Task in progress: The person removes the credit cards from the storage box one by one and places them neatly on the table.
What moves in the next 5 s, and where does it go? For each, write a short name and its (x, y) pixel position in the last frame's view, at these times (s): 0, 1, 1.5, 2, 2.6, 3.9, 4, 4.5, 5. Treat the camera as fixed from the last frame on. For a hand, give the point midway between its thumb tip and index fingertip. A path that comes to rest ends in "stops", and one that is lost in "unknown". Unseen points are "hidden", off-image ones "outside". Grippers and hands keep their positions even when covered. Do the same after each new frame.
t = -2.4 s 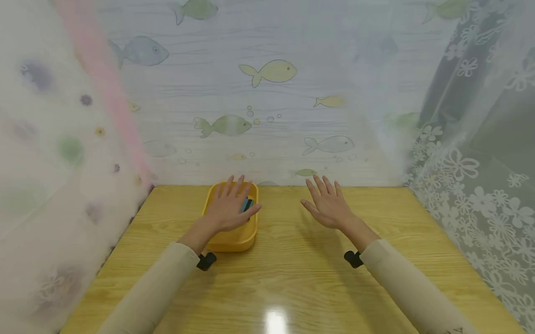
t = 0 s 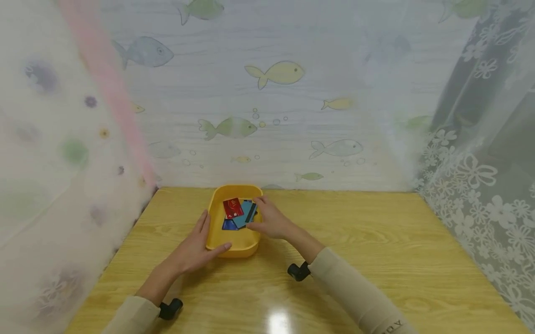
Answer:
right hand: (247, 211) (235, 210) (237, 211) (228, 218) (228, 218) (229, 207) (230, 208) (229, 207) (228, 202)

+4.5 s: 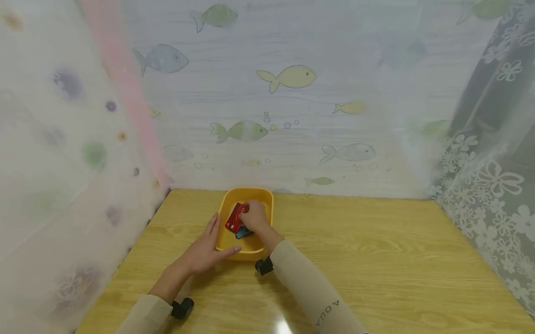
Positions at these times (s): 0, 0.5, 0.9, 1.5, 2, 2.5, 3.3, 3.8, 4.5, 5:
red VIP card: (237, 217) (236, 214) (242, 213) (263, 211) (270, 213) (275, 213) (292, 211) (303, 208) (298, 208) (292, 207)
right hand: (238, 210) (238, 205) (244, 205) (263, 203) (273, 206) (277, 209) (295, 206) (305, 203) (301, 204) (296, 204)

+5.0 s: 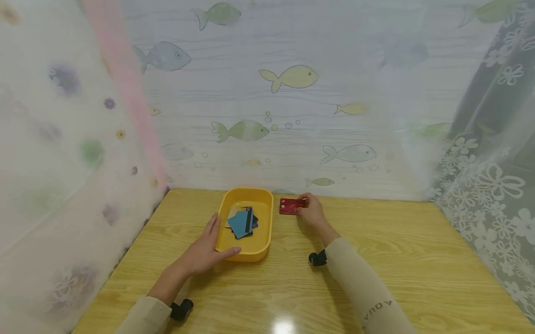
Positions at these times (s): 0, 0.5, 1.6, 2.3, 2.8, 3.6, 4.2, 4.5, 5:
right hand: (296, 204) (295, 204) (294, 205) (296, 204) (297, 210) (275, 213) (256, 216) (251, 216) (242, 216)

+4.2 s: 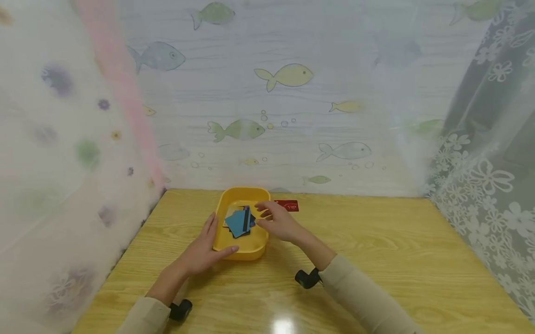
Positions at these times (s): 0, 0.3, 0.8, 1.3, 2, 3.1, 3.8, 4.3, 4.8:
light blue card with black stripe: (241, 221) (241, 221) (241, 222) (239, 221) (238, 220) (237, 219) (236, 214) (251, 213) (264, 213)
right hand: (253, 214) (248, 214) (239, 215) (237, 215) (237, 218) (238, 211) (236, 205) (252, 205) (266, 207)

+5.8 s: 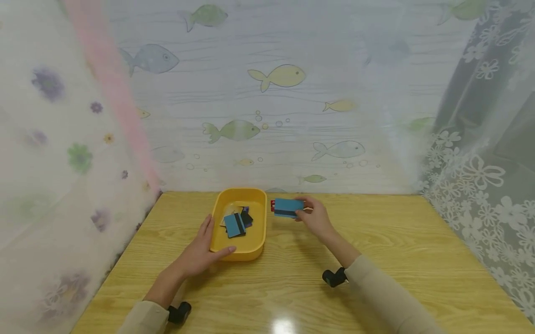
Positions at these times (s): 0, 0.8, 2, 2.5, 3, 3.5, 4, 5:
light blue card with black stripe: (289, 208) (311, 203) (310, 206) stops
right hand: (292, 205) (314, 201) (314, 203) stops

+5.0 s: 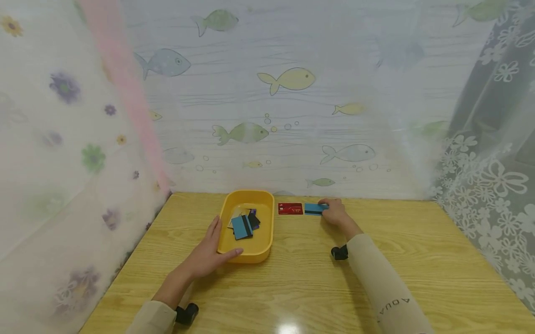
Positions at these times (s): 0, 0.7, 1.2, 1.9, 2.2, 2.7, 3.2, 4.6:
right hand: (320, 208) (321, 207) (315, 211) (294, 216) (286, 220) (273, 223) (254, 224) (238, 223)

